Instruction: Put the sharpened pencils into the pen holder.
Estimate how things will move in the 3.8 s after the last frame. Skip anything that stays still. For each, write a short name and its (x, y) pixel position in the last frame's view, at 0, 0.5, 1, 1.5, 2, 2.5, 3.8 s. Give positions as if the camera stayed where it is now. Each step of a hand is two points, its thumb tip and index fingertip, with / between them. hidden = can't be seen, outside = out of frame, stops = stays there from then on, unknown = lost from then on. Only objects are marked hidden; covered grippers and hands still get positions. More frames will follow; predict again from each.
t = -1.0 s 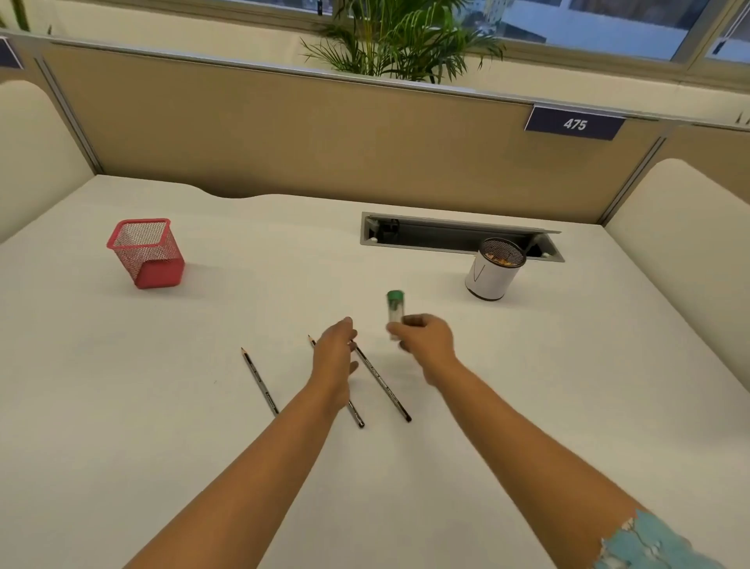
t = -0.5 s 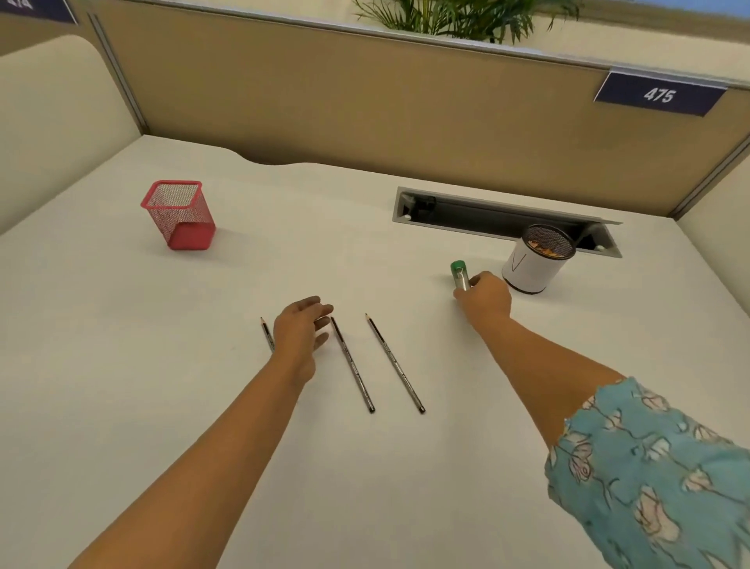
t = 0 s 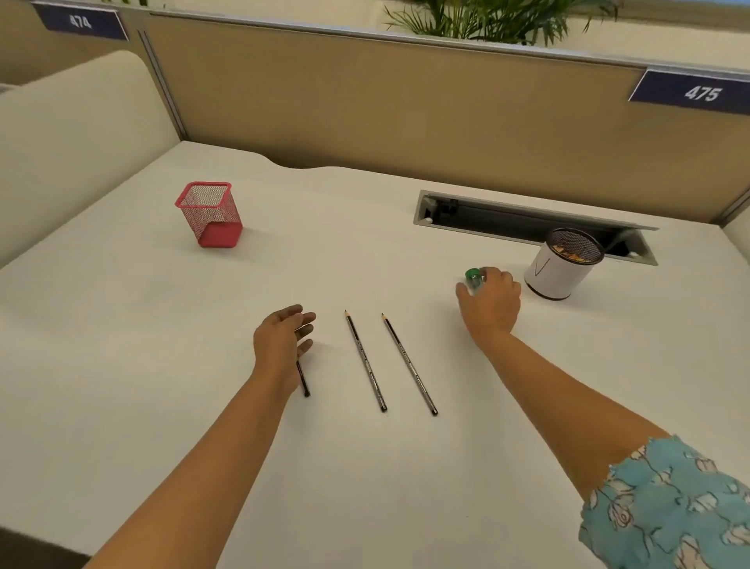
black pencil: (410, 365) (398, 342) (384, 331) (350, 330) (309, 312) (279, 320) (141, 130)
black pencil: (366, 361) (366, 361) (366, 361) (357, 340) (331, 307) (295, 321) (161, 134)
black pencil: (299, 368) (299, 368) (299, 368) (299, 368) (299, 368) (283, 332) (153, 135)
left hand: (299, 318)/(300, 308) (258, 316)/(263, 302) (241, 319)/(240, 295) (236, 318)/(239, 295) (239, 316)/(239, 292) (237, 317)/(240, 295) (160, 120)/(165, 113)
right hand: (462, 281)/(485, 271) (405, 349)/(417, 345) (403, 340)/(409, 347) (355, 345)/(367, 350) (327, 318)/(333, 322) (291, 335)/(297, 344) (272, 282)/(268, 277)

